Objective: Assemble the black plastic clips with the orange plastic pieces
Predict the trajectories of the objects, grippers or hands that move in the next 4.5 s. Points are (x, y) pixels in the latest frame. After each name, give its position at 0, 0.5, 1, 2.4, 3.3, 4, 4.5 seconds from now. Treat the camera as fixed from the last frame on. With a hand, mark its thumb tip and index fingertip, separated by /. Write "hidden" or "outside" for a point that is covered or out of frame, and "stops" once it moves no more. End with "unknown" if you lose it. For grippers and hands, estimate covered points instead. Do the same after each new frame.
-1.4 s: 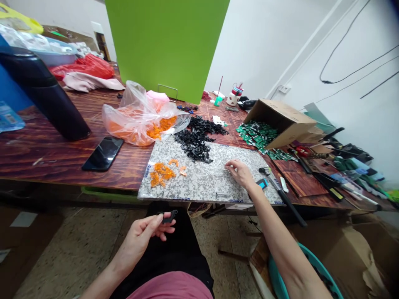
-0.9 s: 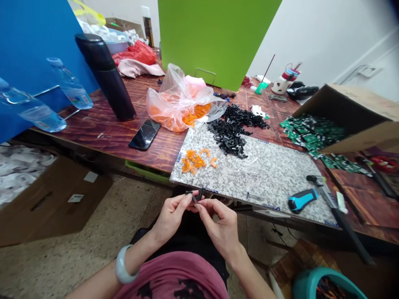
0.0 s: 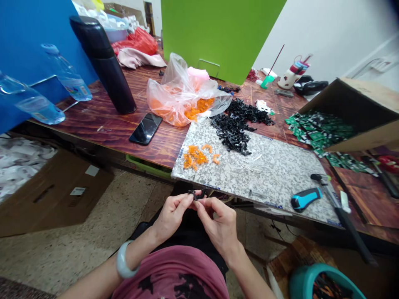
black plastic clip: (195, 195) (196, 196) (197, 195) (191, 209) (191, 207) (190, 206) (189, 214)
left hand: (194, 196)/(205, 200) (196, 197)/(205, 196) (196, 194)/(200, 206) (191, 208)/(194, 216) (189, 203)/(191, 215) (193, 210)/(193, 218) (193, 219)/(190, 229)
right hand: (200, 204)/(196, 208) (199, 206)/(196, 210) (198, 206)/(197, 207) (198, 217)/(203, 210) (195, 212)/(195, 205) (196, 213)/(195, 210) (191, 221)/(194, 224)

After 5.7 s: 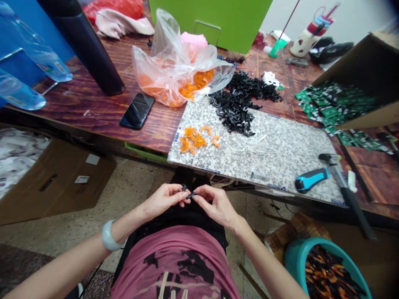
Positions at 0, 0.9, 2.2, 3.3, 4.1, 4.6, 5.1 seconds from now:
black plastic clip: (188, 193) (189, 188) (192, 193) (191, 189) (179, 182) (168, 183) (170, 180)
orange plastic piece: (206, 130) (206, 130) (206, 130) (206, 130) (206, 130) (212, 141) (218, 152)
left hand: (190, 194)/(191, 199) (191, 196)/(195, 190) (195, 198)/(193, 209) (190, 191)/(190, 202) (177, 182)/(182, 192) (161, 178)/(171, 192) (165, 177)/(172, 190)
right hand: (195, 197)/(192, 198) (193, 196)/(193, 194) (194, 189)/(193, 195) (195, 188)/(193, 194) (197, 162)/(193, 158) (202, 133)/(207, 137) (217, 162)/(225, 162)

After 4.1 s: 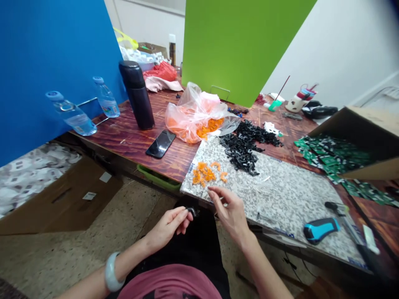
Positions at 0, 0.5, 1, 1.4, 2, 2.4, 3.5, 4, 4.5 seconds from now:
black plastic clip: (193, 212) (183, 211) (186, 208) (197, 206) (203, 203) (202, 207) (204, 209) (204, 217) (203, 220)
orange plastic piece: (216, 165) (222, 176) (228, 187) (233, 197) (210, 207) (205, 206) (205, 208) (205, 218) (203, 222)
left hand: (191, 211)/(193, 222) (180, 205)/(184, 221) (183, 205)/(185, 219) (194, 200)/(196, 214) (201, 206)/(204, 217) (203, 211)/(204, 221) (202, 213)/(203, 226) (202, 222)/(201, 236) (202, 227)/(205, 227)
right hand: (211, 195)/(207, 190) (215, 168)/(218, 172) (228, 197)/(235, 197) (240, 191)/(239, 191) (221, 208)/(217, 207) (213, 211)/(209, 210) (212, 213)/(211, 205) (209, 220)/(207, 220) (210, 224)/(208, 221)

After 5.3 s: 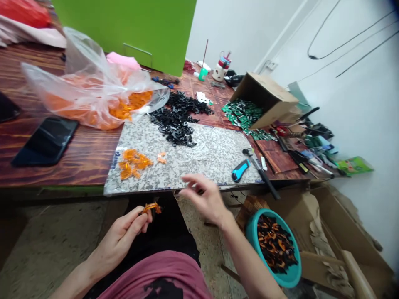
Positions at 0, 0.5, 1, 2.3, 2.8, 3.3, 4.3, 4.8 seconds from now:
black plastic clip: (150, 208) (152, 195) (150, 195) (151, 195) (151, 200) (150, 214) (176, 226) hidden
orange plastic piece: (153, 207) (155, 195) (153, 194) (154, 194) (153, 200) (148, 217) (177, 227) hidden
small hammer with black handle: (261, 172) (261, 171) hidden (187, 192) (242, 157) (261, 169) (265, 178) (265, 178)
left hand: (146, 215)/(150, 224) (149, 197)/(151, 209) (149, 196)/(150, 207) (150, 197)/(150, 208) (149, 205)/(153, 213) (144, 223)/(150, 228) (170, 242)/(177, 227) (157, 243)/(162, 232)
right hand: (187, 189)/(185, 181) (252, 162)/(257, 165) unknown

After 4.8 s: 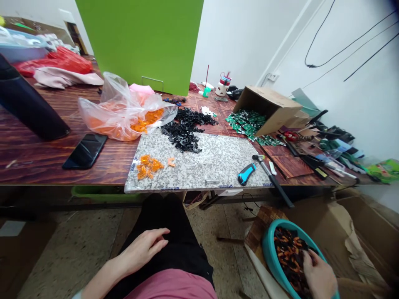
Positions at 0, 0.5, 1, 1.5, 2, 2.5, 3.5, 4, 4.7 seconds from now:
black plastic clip: hidden hidden (197, 148) (171, 181) (157, 197) (159, 199) stops
left hand: (167, 241)/(171, 232) (170, 242)/(175, 233) (165, 239)/(171, 233) (167, 188)/(176, 182) (155, 196)/(161, 194) (157, 199)/(165, 198) (156, 203)/(168, 199) (160, 202)/(169, 200) (161, 201)/(169, 200)
right hand: (304, 246)/(303, 250) (211, 157)/(210, 157) (197, 148)/(199, 153) (176, 179)/(174, 183) (209, 150)/(211, 155) (215, 145)/(214, 148) (163, 210)/(158, 210) (163, 211)/(158, 216) (164, 209)/(158, 215)

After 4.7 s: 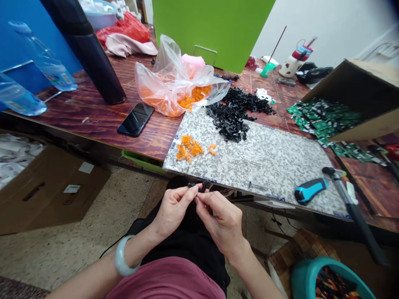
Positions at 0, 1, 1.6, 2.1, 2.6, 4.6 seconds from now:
black plastic clip: (198, 188) (198, 190) (192, 202) (192, 206) (192, 203) hidden
left hand: (199, 189)/(206, 190) (197, 192)/(204, 196) (193, 206)/(192, 222) (191, 205)/(196, 213) (191, 201)/(196, 209) unknown
right hand: (202, 201)/(194, 204) (202, 197)/(203, 200) (197, 206)/(201, 205) (198, 215)/(205, 213) (198, 212)/(203, 209) unknown

